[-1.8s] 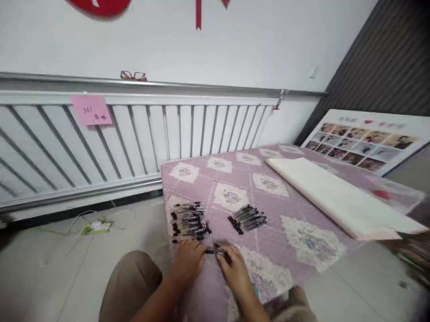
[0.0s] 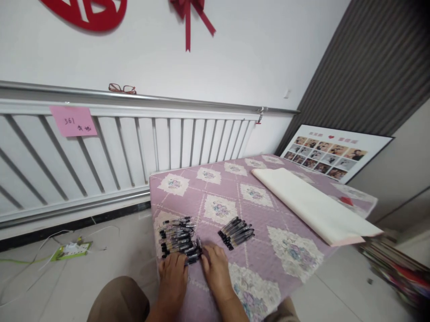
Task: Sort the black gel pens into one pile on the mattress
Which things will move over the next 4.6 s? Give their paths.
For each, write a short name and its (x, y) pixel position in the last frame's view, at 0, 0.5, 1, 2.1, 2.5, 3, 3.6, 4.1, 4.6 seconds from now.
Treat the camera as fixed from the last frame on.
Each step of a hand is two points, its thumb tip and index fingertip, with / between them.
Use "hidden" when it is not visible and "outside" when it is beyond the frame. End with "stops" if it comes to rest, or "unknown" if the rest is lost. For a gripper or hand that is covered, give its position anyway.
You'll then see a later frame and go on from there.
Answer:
black gel pen: hidden hidden hidden (237, 252) (210, 277) (202, 277) (201, 282) stops
pen cap: hidden hidden hidden hidden hidden hidden (212, 276) (219, 264) (213, 269)
left hand: (181, 265)/(187, 258) (181, 266)/(188, 259) (181, 264)/(187, 257) (181, 265)/(189, 253) (195, 275)/(201, 266) (193, 281)/(200, 276) (197, 285)/(200, 284) stops
right hand: (206, 255)/(202, 246) (229, 239)/(230, 226) (226, 231)/(224, 222) (238, 254)/(238, 250) (215, 277)/(214, 276) (207, 275)/(205, 268) (208, 275)/(207, 274) (219, 266)/(219, 261) (211, 274)/(213, 284)

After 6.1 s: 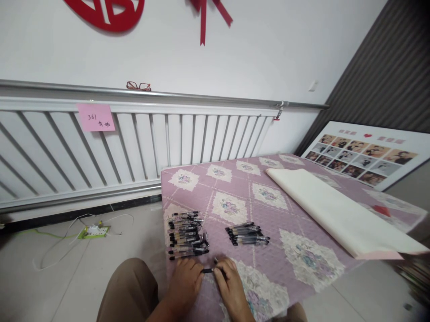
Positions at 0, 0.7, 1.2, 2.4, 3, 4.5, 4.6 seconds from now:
black gel pen: (203, 271) (203, 270) (202, 271) (202, 271) (201, 269) (192, 257) (192, 257)
left hand: (199, 273)/(203, 273) (200, 272)/(202, 273) (200, 273)/(203, 274) (200, 272)/(203, 273) (199, 271)/(202, 272) (189, 259)/(195, 252) (188, 259)/(193, 246)
right hand: (215, 267)/(215, 274) (215, 268)/(215, 268) (215, 268)/(214, 272) (214, 267)/(215, 274) (227, 262)/(225, 263) (221, 262)/(217, 259) (215, 260)/(211, 256)

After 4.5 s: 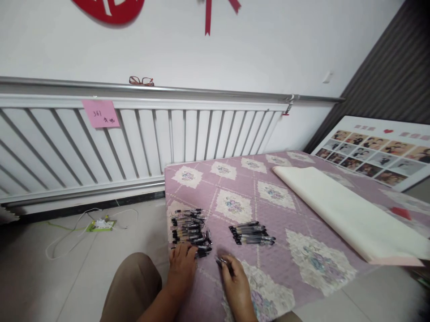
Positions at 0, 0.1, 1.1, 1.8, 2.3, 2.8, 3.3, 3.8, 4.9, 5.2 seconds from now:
left hand: (192, 257)/(198, 250) (190, 256)/(195, 244) (186, 256)/(190, 237) stops
right hand: (224, 261)/(220, 258) (218, 259)/(214, 255) (219, 262)/(215, 258) (223, 247)/(221, 243) (248, 249)/(248, 242) (248, 249)/(249, 243) (250, 247)/(253, 237) (251, 251)/(254, 246) (250, 253)/(253, 249) (246, 255)/(248, 252)

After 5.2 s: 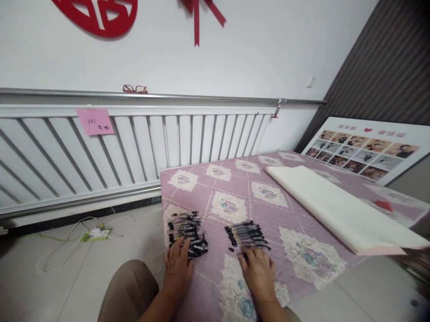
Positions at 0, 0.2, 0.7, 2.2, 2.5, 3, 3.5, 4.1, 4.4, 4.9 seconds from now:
black gel pen: (246, 250) (233, 264) (217, 277) (216, 275) (210, 275) (215, 281) stops
pen cap: hidden hidden hidden (239, 280) (236, 273) (235, 272) stops
left hand: (184, 258)/(188, 240) (191, 262)/(198, 248) (198, 268)/(205, 262) (212, 277)/(214, 278) (208, 277)/(211, 277) (213, 283)/(215, 282) stops
right hand: (242, 254)/(243, 251) (230, 264)/(231, 264) (235, 270)/(235, 261) (237, 280)/(235, 278) (235, 275)/(234, 265) (229, 283)/(228, 282) (228, 285)/(227, 284) (229, 283)/(227, 282) stops

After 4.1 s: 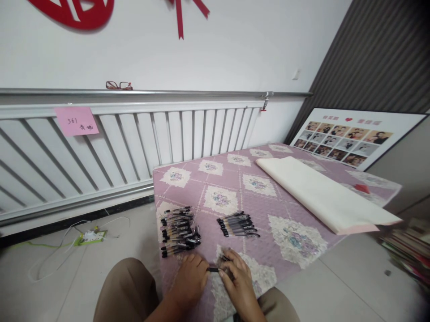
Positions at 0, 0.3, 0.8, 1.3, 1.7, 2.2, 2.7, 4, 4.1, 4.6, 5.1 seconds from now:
black gel pen: (208, 269) (208, 269) (208, 269) (209, 269) (209, 270) (208, 268) (203, 265) (184, 247) (184, 247) hidden hidden
pen cap: (225, 259) (225, 258) (225, 258) (225, 260) (225, 261) (227, 267) (227, 261) (225, 259) (221, 256) hidden hidden
large bunch of black gel pens: (179, 231) (179, 231) (179, 231) (179, 231) (179, 231) (179, 231) (179, 231) (179, 231) (179, 231) (179, 228) (179, 222)
left hand: (206, 270)/(208, 271) (206, 271)/(208, 271) (206, 271)/(208, 271) (206, 271)/(208, 272) (207, 271)/(208, 272) (206, 270)/(208, 271) (202, 267)/(205, 266) (183, 249)/(186, 251) (183, 250)/(186, 251) (179, 249)/(177, 229) (176, 237)/(177, 223)
right hand: (222, 270)/(220, 269) (220, 269)/(219, 269) (219, 270)/(219, 267) (221, 272)/(220, 268) (220, 268)/(219, 271) (223, 269)/(221, 267) (228, 262)/(226, 262) (227, 261)/(226, 256) (221, 257)/(219, 253) (196, 252)/(195, 227) (190, 236)/(190, 216)

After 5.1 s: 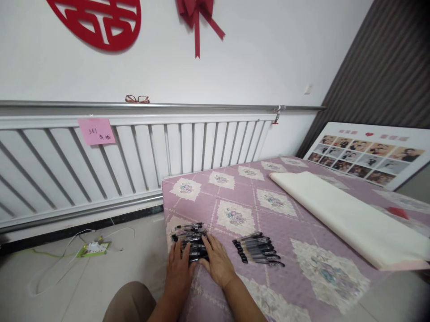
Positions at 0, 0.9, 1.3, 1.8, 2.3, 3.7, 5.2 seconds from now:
black gel pen: hidden (267, 263) (267, 263) (261, 269) (244, 286) (218, 303) (211, 300)
left hand: (187, 261)/(188, 243) (190, 268)/(189, 245) (191, 267)/(190, 246) (190, 267)/(191, 247) (196, 282)/(203, 265) (214, 300)/(214, 296) (210, 299)/(211, 297)
right hand: (203, 260)/(202, 237) (205, 262)/(209, 238) (222, 261)/(228, 244) (263, 271)/(261, 262) (246, 285)/(242, 280) (224, 302)/(222, 298) (222, 300)/(220, 301)

